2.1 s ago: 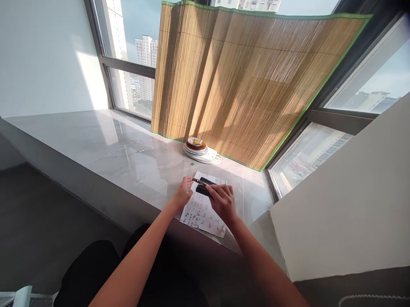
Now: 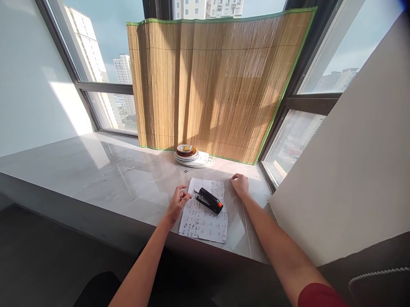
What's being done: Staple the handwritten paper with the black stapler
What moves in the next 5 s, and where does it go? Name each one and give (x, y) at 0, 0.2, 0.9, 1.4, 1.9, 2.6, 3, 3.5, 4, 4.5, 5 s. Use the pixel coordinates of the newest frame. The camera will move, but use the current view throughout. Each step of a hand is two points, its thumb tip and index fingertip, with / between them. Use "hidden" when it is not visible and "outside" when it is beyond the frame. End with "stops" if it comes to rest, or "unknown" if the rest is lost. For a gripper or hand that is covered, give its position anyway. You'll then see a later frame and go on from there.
black stapler: (209, 200) (209, 200) (209, 200) (209, 198) (208, 195) (208, 193) (209, 192) (210, 193) (211, 192) (213, 188) (209, 188)
left hand: (189, 193)/(187, 188) (190, 195)/(188, 189) (187, 179)/(191, 175) (183, 183)/(187, 184) (188, 180)/(190, 181) (192, 184)/(194, 180) (194, 186)/(194, 180) (196, 190)/(196, 184) (196, 191)/(197, 191) (195, 189)/(197, 191) (191, 184)/(190, 183)
right hand: (232, 179)/(232, 180) (231, 179)/(231, 179) (219, 183)/(223, 188) (205, 205)/(207, 193) (207, 199)/(205, 190) (209, 200)/(202, 186) (209, 200)/(203, 186) (209, 200)/(203, 185) (209, 199)/(203, 185) (213, 191)/(208, 183) (206, 193)/(202, 184)

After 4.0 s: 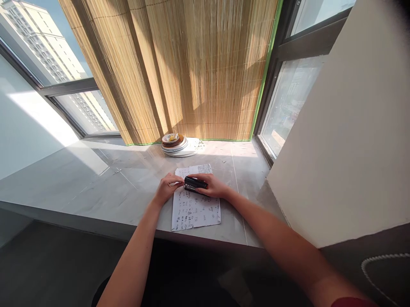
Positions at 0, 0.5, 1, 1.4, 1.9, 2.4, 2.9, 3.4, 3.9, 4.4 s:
black stapler: (196, 183) (199, 179) (193, 180) (179, 189) (179, 189) (179, 189) (179, 189) (198, 178) stops
left hand: (184, 183)/(185, 183) (182, 182)/(185, 184) (177, 178)/(176, 176) (168, 175)/(169, 176) (156, 176)/(157, 176) (161, 175)/(163, 176) (184, 188)/(188, 184) (185, 188)/(187, 180) stops
right hand: (197, 190)/(188, 177) (202, 180)/(195, 173) (194, 184)/(189, 176) (208, 169)/(208, 170) (184, 170)/(188, 162) (192, 173)/(192, 165) (200, 169)/(201, 170) (203, 182)/(198, 173) (212, 166)/(211, 176) (211, 172)/(218, 177)

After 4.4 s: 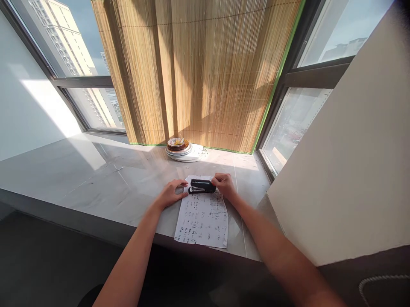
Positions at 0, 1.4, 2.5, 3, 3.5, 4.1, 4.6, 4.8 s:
black stapler: (202, 186) (192, 184) (202, 184) (198, 182) (203, 188) (203, 188) (200, 185) (201, 184)
left hand: (187, 194)/(188, 184) (183, 184)/(185, 180) (185, 191)/(190, 180) (180, 190)/(188, 183) (172, 174)/(177, 178) (187, 171)/(190, 168) (181, 170)/(181, 169) (180, 170)/(179, 166)
right hand: (215, 180)/(221, 185) (198, 191)/(189, 191) (187, 201)/(182, 195) (193, 192)/(189, 192) (224, 176)/(222, 177) (220, 170)/(216, 170) (200, 190)/(197, 178) (201, 189)/(197, 178)

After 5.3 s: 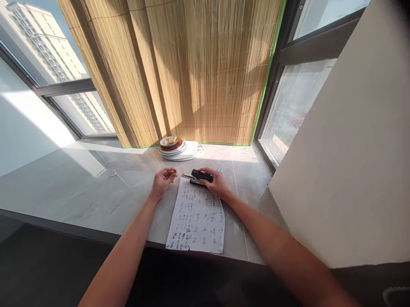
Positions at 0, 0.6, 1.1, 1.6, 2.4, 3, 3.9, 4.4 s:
black stapler: (201, 177) (198, 182) (198, 181) (198, 182) (199, 182) (203, 179) (193, 186) (183, 191)
left hand: (176, 174)/(176, 171) (179, 177)/(180, 175) (181, 178)/(181, 173) (184, 181)/(185, 180) (185, 182)/(185, 180) (182, 180)/(183, 180) (184, 181)/(182, 178) (162, 166)/(160, 178)
right hand: (200, 181)/(197, 172) (198, 185)/(193, 176) (198, 184)/(193, 176) (199, 184)/(193, 176) (198, 184)/(194, 176) (203, 180)/(198, 172) (195, 190)/(188, 180) (211, 172)/(212, 170)

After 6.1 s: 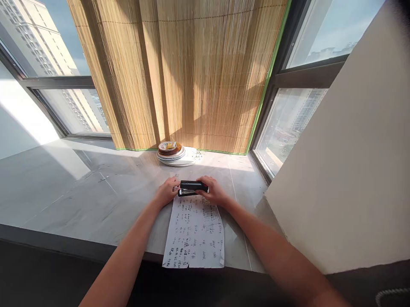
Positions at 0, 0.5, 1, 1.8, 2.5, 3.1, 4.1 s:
left hand: (180, 188)/(182, 190) (183, 187)/(183, 188) (181, 186)/(182, 187) (182, 186)/(183, 184) (178, 185)/(181, 185) (178, 184)/(181, 185) (181, 180)/(182, 179)
right hand: (196, 191)/(195, 185) (199, 187)/(198, 183) (207, 182)/(203, 182) (198, 185)/(195, 180) (204, 181)/(196, 182) (196, 192)/(193, 184) (193, 191)/(184, 192)

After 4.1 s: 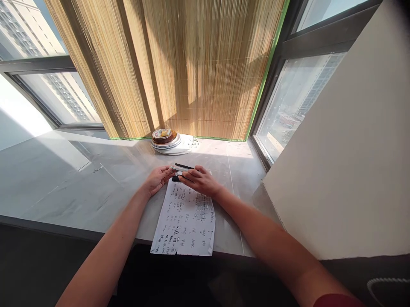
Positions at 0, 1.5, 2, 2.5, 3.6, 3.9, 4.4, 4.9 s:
black stapler: (184, 171) (188, 180) (188, 180) (187, 180) (189, 174) (189, 174) (195, 170) (191, 174)
left hand: (174, 169)/(176, 169) (163, 162)/(165, 162) (170, 171)/(175, 169) (169, 171)/(172, 170) (177, 177)/(176, 175) (177, 177)/(177, 175) (176, 176)/(178, 174) (181, 175)/(179, 173)
right hand: (187, 181)/(178, 181) (208, 159)/(204, 161) (211, 161)/(207, 163) (189, 186)/(185, 176) (191, 180)/(188, 172) unknown

